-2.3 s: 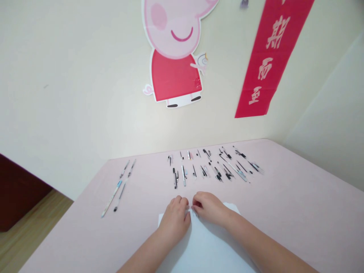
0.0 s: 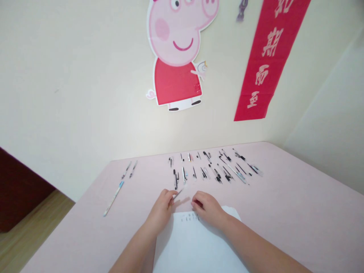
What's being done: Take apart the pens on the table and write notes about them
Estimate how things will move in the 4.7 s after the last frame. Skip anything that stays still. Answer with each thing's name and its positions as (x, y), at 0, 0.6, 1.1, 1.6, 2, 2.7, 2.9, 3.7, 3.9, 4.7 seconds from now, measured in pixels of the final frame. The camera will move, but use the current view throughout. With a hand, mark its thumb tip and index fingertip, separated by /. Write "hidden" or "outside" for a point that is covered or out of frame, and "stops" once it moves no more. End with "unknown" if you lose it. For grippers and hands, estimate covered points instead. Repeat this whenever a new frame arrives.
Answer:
clear pen with black end (barrel): (177, 194) (190, 197) (189, 199) (190, 200) (190, 199) (187, 198) (185, 197) (184, 194) (181, 190) (180, 192)
left hand: (171, 201)/(179, 195) (190, 201)/(193, 197) (188, 201)/(192, 204) (190, 201)/(192, 203) (190, 202)/(192, 205) (189, 201)/(190, 198) (187, 201)/(188, 199) (185, 198)/(187, 198) (185, 189)/(187, 192) (175, 182)/(179, 184)
right hand: (195, 204)/(194, 207) (196, 193)/(196, 193) (192, 198)/(194, 198) (193, 200)/(193, 200) (192, 201)/(193, 201) (194, 197)/(194, 197) (197, 194)/(196, 195) (201, 195)/(197, 193) (200, 194)/(195, 191) (193, 198)/(196, 208)

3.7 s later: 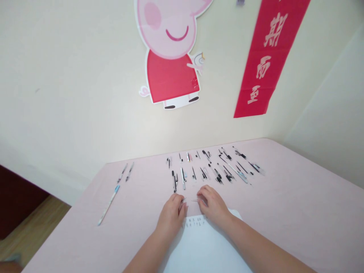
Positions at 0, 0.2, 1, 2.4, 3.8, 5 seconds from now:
left hand: (184, 203)/(186, 203) (184, 195)/(187, 198) (173, 187)/(178, 189) (182, 196)/(184, 194) stops
right hand: (201, 199)/(197, 197) (200, 198)/(195, 196) (193, 204)/(197, 215) (196, 198)/(200, 208) (196, 199)/(198, 204) (197, 200)/(197, 201)

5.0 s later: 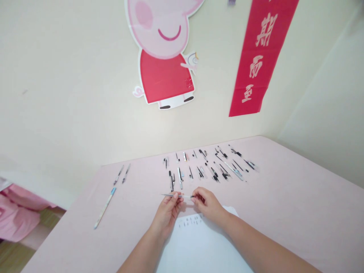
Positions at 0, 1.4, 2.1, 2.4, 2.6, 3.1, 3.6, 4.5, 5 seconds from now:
clear pen with black end (barrel): (177, 196) (176, 195) (174, 194) (174, 194) (174, 194) (173, 195) (170, 195) (150, 187) (161, 191)
black ink refill: hidden hidden hidden hidden hidden hidden (176, 197) (178, 195) (181, 190)
left hand: (178, 194)/(179, 193) (177, 195)/(178, 192) (174, 193)/(175, 192) (175, 193)/(176, 192) (175, 193)/(176, 191) (178, 195)/(179, 194) (176, 194)/(176, 192) (153, 185)/(155, 184) (164, 187)/(165, 187)

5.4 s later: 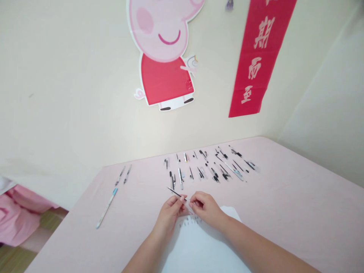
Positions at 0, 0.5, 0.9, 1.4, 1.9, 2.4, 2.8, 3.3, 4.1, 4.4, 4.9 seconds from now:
clear pen with black end (barrel): (187, 206) (185, 208) (188, 208) (188, 209) (188, 210) (189, 209) (190, 214) hidden hidden hidden hidden
black ink refill: (177, 194) (175, 194) (177, 195) (176, 195) (180, 197) (180, 197) (179, 196) (172, 187) (165, 178) stops
right hand: (192, 204)/(191, 207) (195, 200)/(193, 195) (195, 202)/(189, 202) (196, 199)/(190, 198) (191, 202)/(183, 200) (190, 204)/(183, 204) (190, 205)/(181, 206) (195, 198)/(187, 193) stops

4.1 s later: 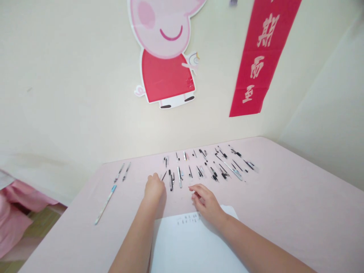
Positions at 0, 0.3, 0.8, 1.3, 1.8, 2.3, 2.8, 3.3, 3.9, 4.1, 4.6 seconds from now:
left hand: (158, 183)/(159, 179) (159, 183)/(157, 179) (160, 181)/(158, 178) (154, 182)/(155, 177) (158, 175)/(160, 172) (158, 179)/(159, 174) (159, 199)/(159, 179) (160, 194)/(159, 177) (165, 180)/(164, 172) (165, 182)/(162, 172) (167, 183)/(166, 177)

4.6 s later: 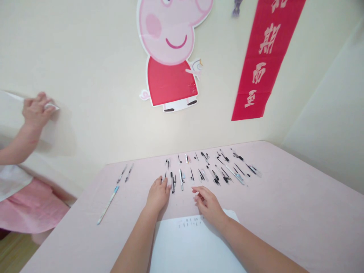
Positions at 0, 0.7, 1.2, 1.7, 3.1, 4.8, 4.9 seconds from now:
clear pen with dark grip: (129, 173) (129, 173) (129, 173) (129, 173) (129, 173) (148, 174) (158, 174)
left hand: (169, 185)/(168, 179) (167, 187)/(165, 177) (162, 187)/(160, 176) (169, 193)/(173, 185) (181, 209)/(188, 209) (146, 185)/(145, 185) (155, 188)/(153, 187)
right hand: (197, 198)/(191, 190) (197, 197)/(191, 190) (197, 197)/(191, 190) (197, 198)/(190, 195) (194, 204)/(188, 205) stops

